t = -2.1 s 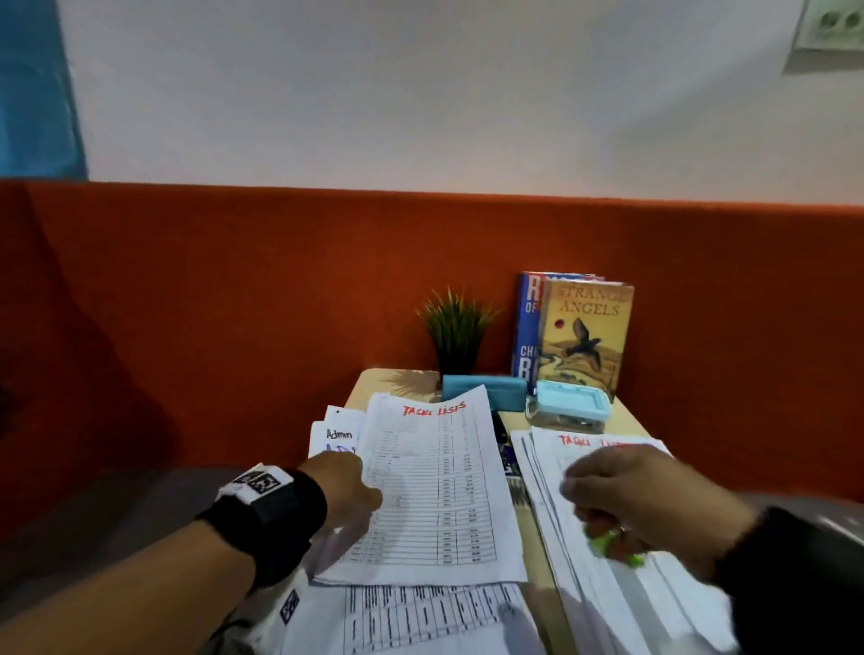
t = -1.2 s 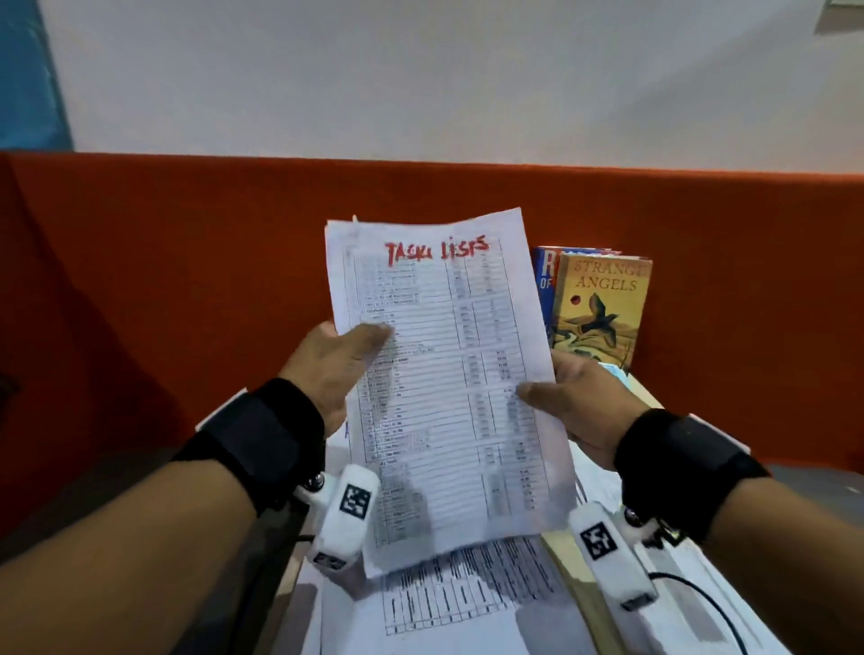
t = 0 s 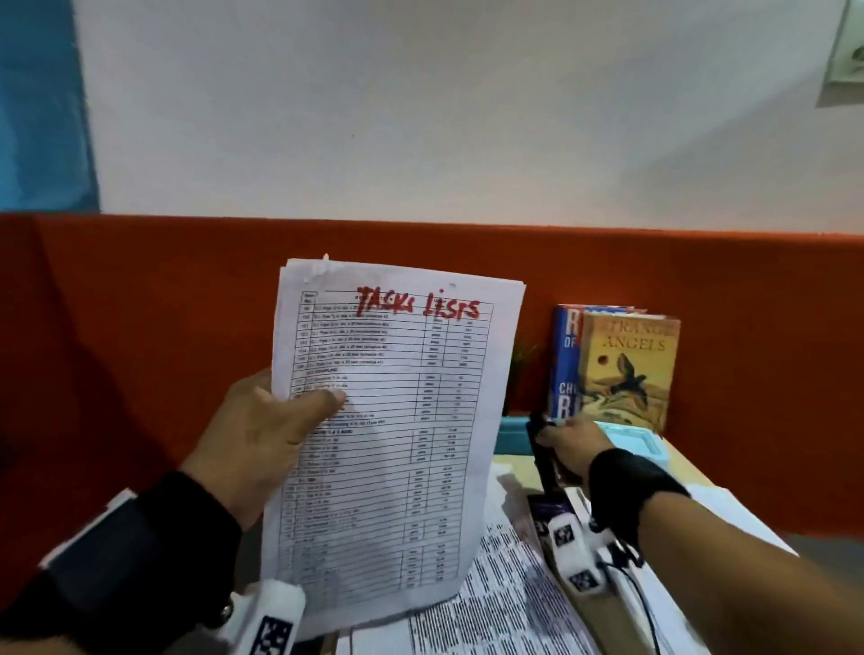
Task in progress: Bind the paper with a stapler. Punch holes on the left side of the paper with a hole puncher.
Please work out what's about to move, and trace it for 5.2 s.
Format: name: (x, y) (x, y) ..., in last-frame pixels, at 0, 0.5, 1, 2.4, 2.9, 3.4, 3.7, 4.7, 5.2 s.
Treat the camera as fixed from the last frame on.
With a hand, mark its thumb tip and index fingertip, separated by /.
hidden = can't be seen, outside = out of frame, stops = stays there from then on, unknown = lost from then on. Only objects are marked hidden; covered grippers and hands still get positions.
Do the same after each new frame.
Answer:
papers headed TASKS LISTS in red: (385, 439) (492, 468) (515, 500) (330, 453) (460, 462) (668, 476) outside outside outside
black stapler: (544, 452) (757, 144) (726, 234) (554, 500) stops
green staple remover: (729, 626) (729, 626) (729, 626) (729, 626) (657, 626) (618, 627) (595, 628) (595, 628) (579, 600)
papers headed ADMIN in blue: (499, 601) (499, 601) (499, 601) (499, 601) (499, 601) (499, 601) (499, 601) (439, 601) (474, 608)
left hand: (340, 390)/(353, 376) (414, 380)/(445, 380) (417, 383)/(440, 362) (261, 404)/(282, 419) unknown
right hand: (530, 430)/(535, 439) (747, 47)/(712, 90) (779, 132)/(683, 204) (553, 458)/(575, 454) outside/(661, 615) outside/(786, 467) outside (639, 646)/(639, 615) (590, 606)/(576, 604)

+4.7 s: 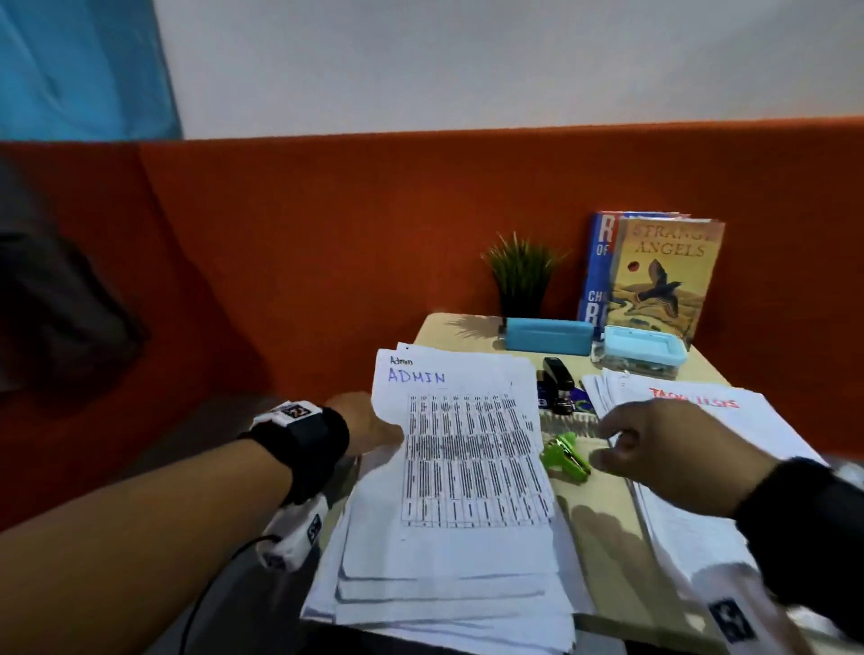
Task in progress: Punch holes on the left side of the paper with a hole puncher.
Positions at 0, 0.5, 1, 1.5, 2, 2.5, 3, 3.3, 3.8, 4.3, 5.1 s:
green staple remover: (566, 458) (558, 444) (522, 435) (482, 424) (463, 452) (442, 409) (417, 380) (415, 378) (415, 385) (446, 400) (422, 410)
papers headed ADMIN in blue: (462, 462) (444, 461) (426, 425) (456, 423) (440, 426) (442, 388) (424, 337) (429, 333) (434, 341) (442, 371) (437, 366)
left hand: (404, 431)/(376, 442) (386, 431)/(376, 430) (373, 400)/(367, 405) (429, 417)/(432, 411) (423, 408)/(426, 409) (420, 379)/(429, 379) (415, 353)/(441, 379) (416, 356)/(441, 376) (417, 364)/(441, 375) (410, 388)/(425, 390) (417, 376)/(433, 384)
right hand: (585, 458)/(593, 442) (567, 449)/(557, 448) unknown

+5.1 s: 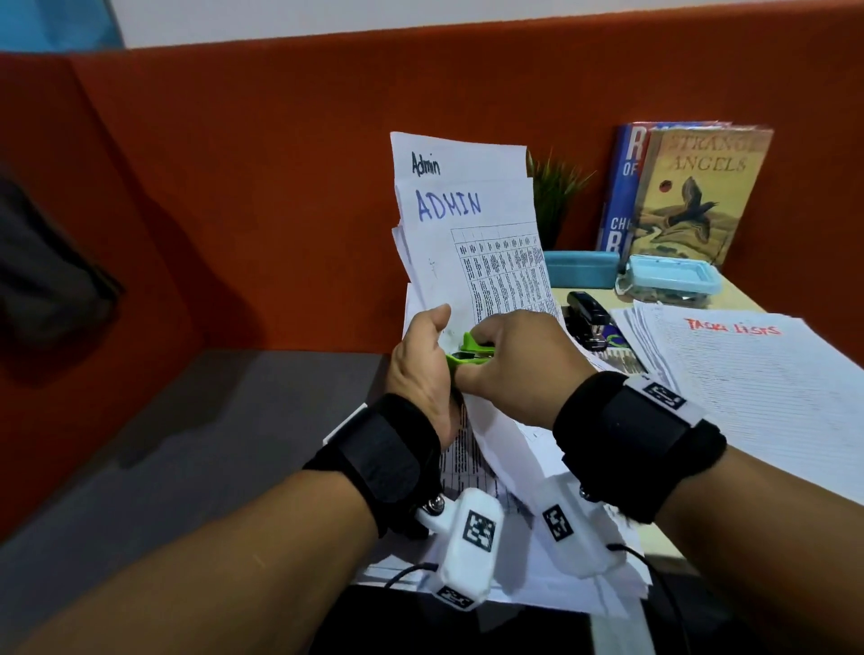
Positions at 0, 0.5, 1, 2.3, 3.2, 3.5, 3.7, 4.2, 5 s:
green staple remover: (473, 351) (452, 357) (459, 376) (487, 393) (760, 414) stops
papers headed ADMIN in blue: (493, 297) (478, 304) (456, 304) (446, 337) (458, 350) (481, 334) (494, 333) (539, 252) (541, 279)
left hand: (449, 315)/(469, 324) (450, 337)/(455, 340) (433, 310)/(439, 313) (409, 346)/(413, 344) (411, 371)/(411, 360) (422, 353)/(436, 344) (431, 345)/(446, 331) (459, 356)/(479, 354) (399, 358)/(411, 349)
right hand: (452, 367)/(489, 367) (453, 380)/(462, 379) (446, 393)/(473, 379) (491, 407)/(509, 396) (738, 372)/(746, 328) (571, 317)/(608, 339) (589, 349)/(559, 339) (624, 253)/(603, 247) (641, 305)/(642, 303)

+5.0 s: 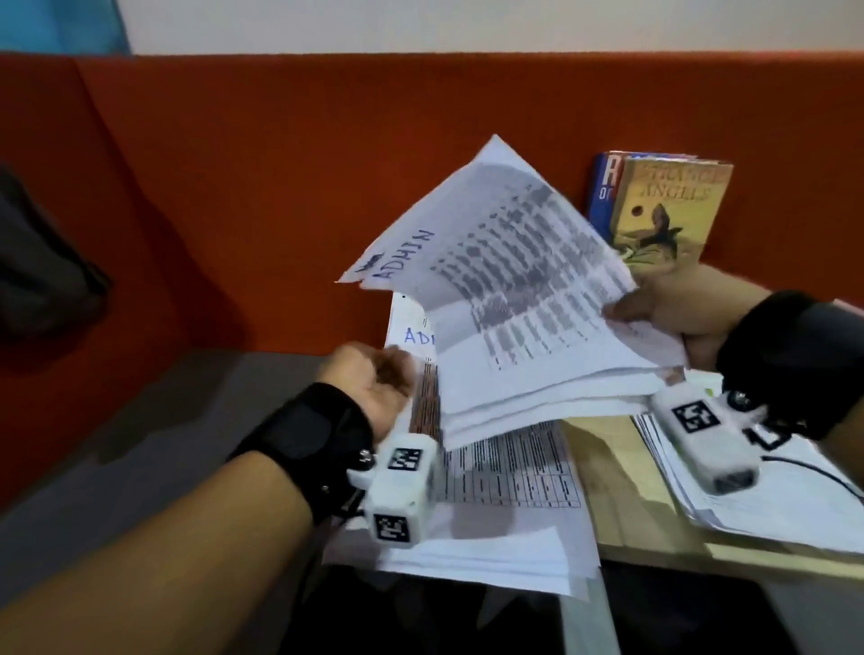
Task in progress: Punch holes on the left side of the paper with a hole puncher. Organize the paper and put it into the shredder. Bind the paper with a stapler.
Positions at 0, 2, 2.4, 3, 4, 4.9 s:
papers headed ADMIN in blue: (513, 290) (511, 390) (514, 390) (511, 319) (505, 273) (518, 107)
left hand: (380, 359)/(391, 350) (450, 404)/(410, 413) (450, 416)/(419, 409) (444, 341)/(440, 355) (453, 282)/(444, 258) (438, 189)/(439, 191)

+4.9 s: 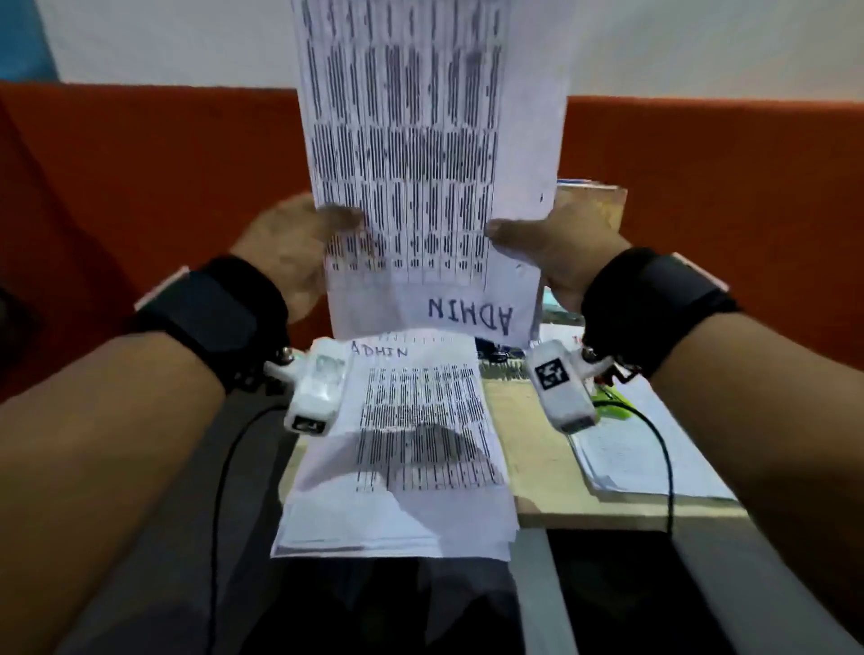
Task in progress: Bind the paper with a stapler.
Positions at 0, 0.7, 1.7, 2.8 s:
black stapler: (491, 351) (491, 351) (491, 351) (535, 138)
papers headed ADMIN in blue: (425, 149) (385, 242) (303, 399) (377, 316)
left hand: (363, 216)/(366, 217) (356, 273)/(364, 277) (304, 312)/(308, 314) (343, 224)/(325, 250)
right hand: (482, 226)/(493, 225) (478, 318)/(482, 304) (498, 267)/(509, 274) (538, 109)/(531, 107)

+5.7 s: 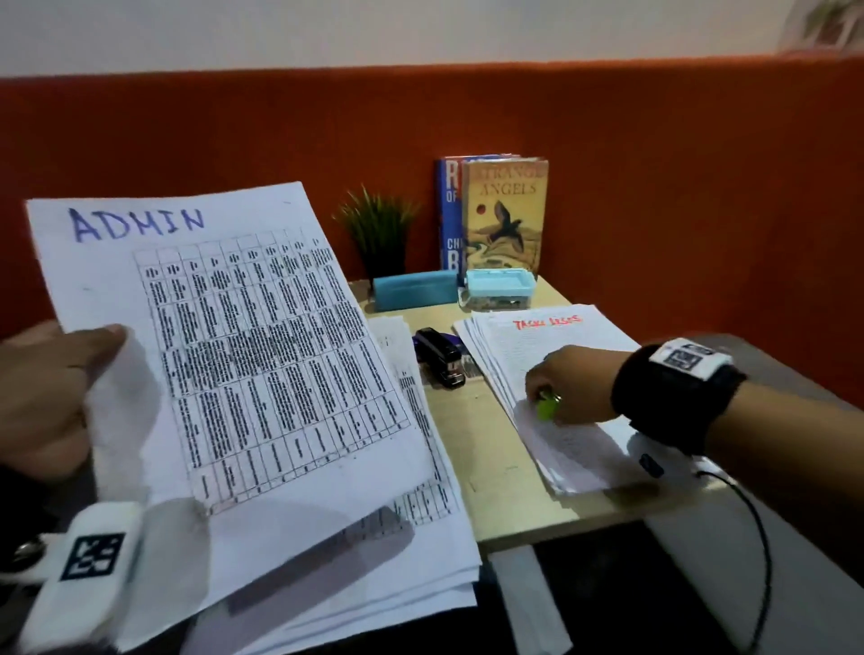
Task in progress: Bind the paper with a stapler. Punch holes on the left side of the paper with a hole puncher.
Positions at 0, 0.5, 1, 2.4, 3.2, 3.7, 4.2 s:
green staple remover: (547, 402) (524, 418) (495, 438) (409, 354) (383, 455) (319, 467) (318, 431)
papers headed ADMIN in blue: hidden (454, 296) (620, 341) (511, 397) stops
papers headed ADMIN in blue: (405, 520) (405, 520) (405, 520) (304, 421) (349, 424) (340, 398) (333, 355)
right hand: (553, 419)/(533, 406) (556, 276)/(515, 290) (712, 369)/(695, 336) (408, 364)/(411, 335) (383, 491)/(382, 454) (313, 495)/(335, 462) (310, 457)/(347, 444)

